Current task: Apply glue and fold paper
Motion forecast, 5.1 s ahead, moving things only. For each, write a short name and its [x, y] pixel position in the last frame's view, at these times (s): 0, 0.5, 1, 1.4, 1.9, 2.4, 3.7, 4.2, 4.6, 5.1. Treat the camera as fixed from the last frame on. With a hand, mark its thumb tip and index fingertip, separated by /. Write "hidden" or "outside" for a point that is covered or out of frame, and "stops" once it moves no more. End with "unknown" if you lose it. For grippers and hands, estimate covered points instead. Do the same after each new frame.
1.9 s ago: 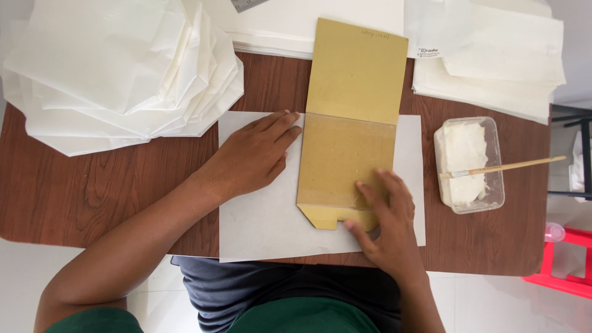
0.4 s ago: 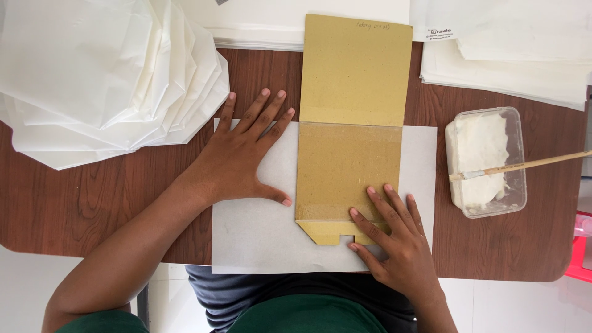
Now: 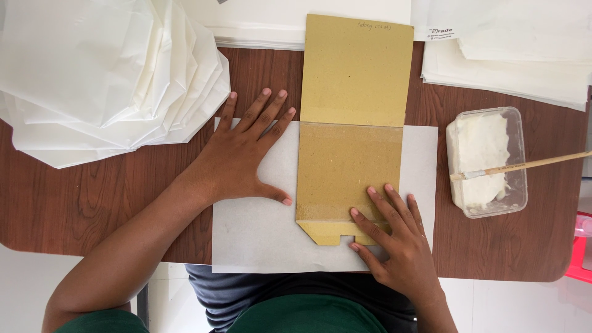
white paper sheet: [324, 197] [324, 197] [324, 197] [324, 197] [325, 189] [354, 198] [356, 199] [360, 200] [362, 199] [365, 200]
left hand: [292, 206]/[293, 109] [293, 206]/[294, 109] [293, 206]/[294, 110] [279, 262]/[274, 258] [233, 274]/[228, 302] [366, 291]/[352, 293] [364, 242]/[376, 175] [367, 233]/[386, 158] [366, 235]/[385, 158] [362, 189]/[383, 154]
right hand: [352, 242]/[352, 214] [352, 242]/[352, 213] [356, 248]/[354, 216] [359, 252]/[359, 219] [368, 253]/[372, 230] [373, 249]/[377, 224] [378, 246]/[375, 217] [381, 244]/[380, 216] stops

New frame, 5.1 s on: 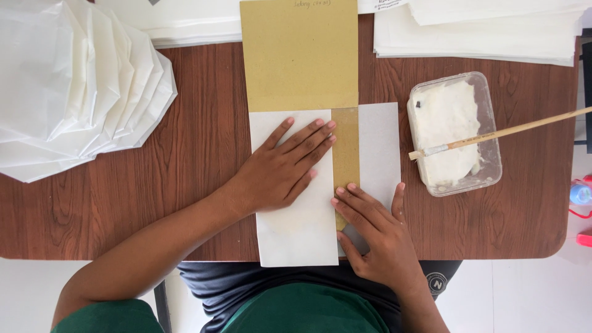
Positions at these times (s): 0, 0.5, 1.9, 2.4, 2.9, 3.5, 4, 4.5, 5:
white paper sheet: [314, 186] [309, 192] [301, 194] [295, 191] [295, 193] [303, 185] [302, 186] [293, 192] [292, 191]
left hand: [317, 174]/[335, 136] [314, 151]/[332, 135] [300, 159]/[308, 123] [299, 156]/[313, 117] [298, 154]/[304, 113] [297, 152]/[303, 114] [298, 150]/[303, 112] [299, 150]/[309, 110] [294, 152]/[305, 118]
right hand: [341, 229]/[333, 202] [309, 249]/[298, 230] [349, 226]/[388, 197] [335, 240]/[323, 240] [347, 245]/[329, 247] [389, 234]/[392, 257] [390, 235]/[391, 256] [321, 251]/[339, 269] [332, 191]/[334, 158]

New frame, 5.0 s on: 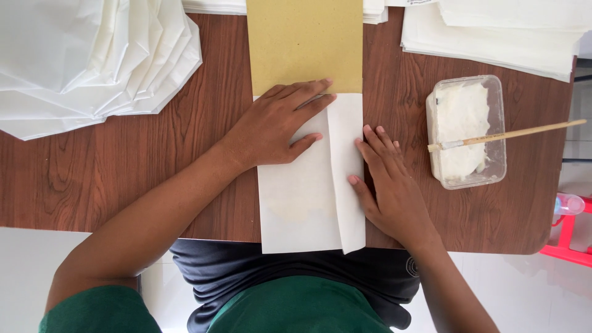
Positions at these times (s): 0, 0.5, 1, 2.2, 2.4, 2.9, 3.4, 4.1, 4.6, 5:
left hand: [317, 135]/[332, 101] [329, 143]/[332, 81] [324, 141]/[336, 91] [324, 127]/[331, 100] [319, 122]/[329, 100] [349, 215]/[356, 189] [334, 190]/[339, 166] [301, 257]/[333, 224] [321, 262]/[337, 204] [314, 227]/[333, 164]
right hand: [352, 176]/[357, 143] [339, 185]/[347, 136] [341, 177]/[344, 133] [322, 231]/[347, 201] [329, 200]/[368, 165] [392, 185]/[386, 198] [393, 185]/[390, 198] [388, 186]/[394, 201] [390, 188]/[396, 205] [389, 189]/[397, 208]

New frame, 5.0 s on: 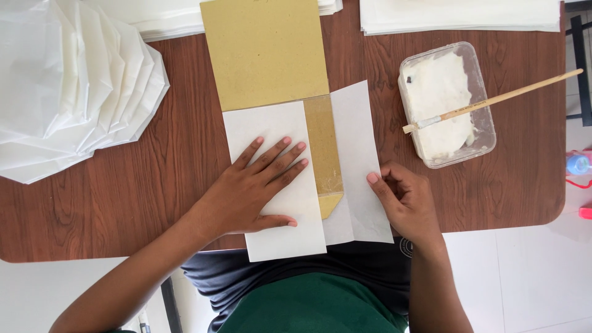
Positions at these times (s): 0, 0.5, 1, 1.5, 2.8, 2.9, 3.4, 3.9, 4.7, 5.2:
white paper sheet: [295, 177] [295, 176] [294, 175] [293, 176] [283, 170] [284, 170] [282, 168] [296, 171] [275, 166] [284, 166]
left hand: [298, 225]/[307, 160] [299, 222]/[303, 154] [305, 210]/[302, 145] [306, 209]/[304, 145] [296, 154]/[289, 84] [298, 142]/[287, 77] [295, 136]/[287, 79] [293, 134]/[285, 77] [293, 137]/[292, 91] [286, 127]/[290, 91]
right hand: [370, 176]/[381, 194] [370, 176]/[380, 194] [365, 184]/[370, 198] [359, 191]/[370, 208] [307, 182]/[323, 199] [304, 181]/[321, 199] [322, 179]/[336, 196] [376, 180]/[387, 203] [302, 198]/[293, 193] [294, 184]/[310, 122]

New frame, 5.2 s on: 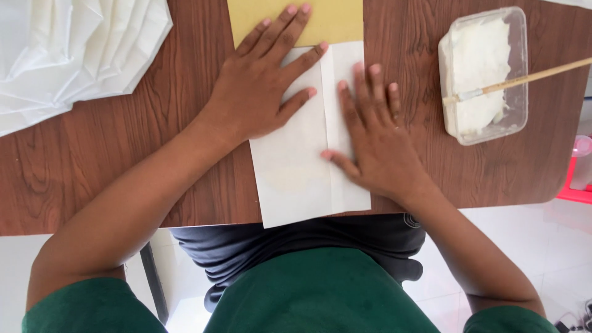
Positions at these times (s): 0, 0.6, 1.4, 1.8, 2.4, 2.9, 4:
white paper sheet: [308, 132] [308, 132] [307, 135] [307, 134] [305, 147] [318, 141] [307, 138]
wooden glue brush: [527, 79] [527, 79] [527, 79] [527, 79] [527, 79] [527, 79] outside
left hand: [317, 87]/[325, 43] [314, 83]/[327, 45] [307, 80]/[335, 59] [299, 79]/[318, 65] [297, 79]/[317, 58] [295, 79]/[311, 56] [319, 86]/[322, 33]
right hand: [319, 154]/[342, 83] [332, 286]/[303, 246] [285, 287]/[254, 233] [322, 154]/[348, 103] [334, 182]/[373, 118] [416, 186]/[403, 156] outside

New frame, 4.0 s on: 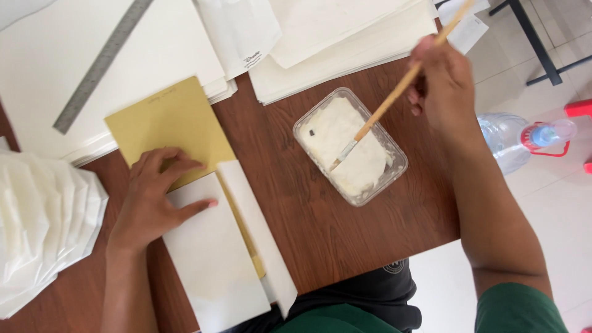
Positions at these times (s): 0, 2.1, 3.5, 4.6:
wooden glue brush: [403, 84] [486, 124] [271, 220] [251, 181]
left hand: [213, 203]/[202, 167] [211, 195]/[203, 178] [215, 224]/[194, 174] [219, 254]/[189, 172]
right hand: [428, 45]/[417, 72] [515, 125]/[519, 126] [279, 235]/[290, 217] [233, 193]/[245, 188]

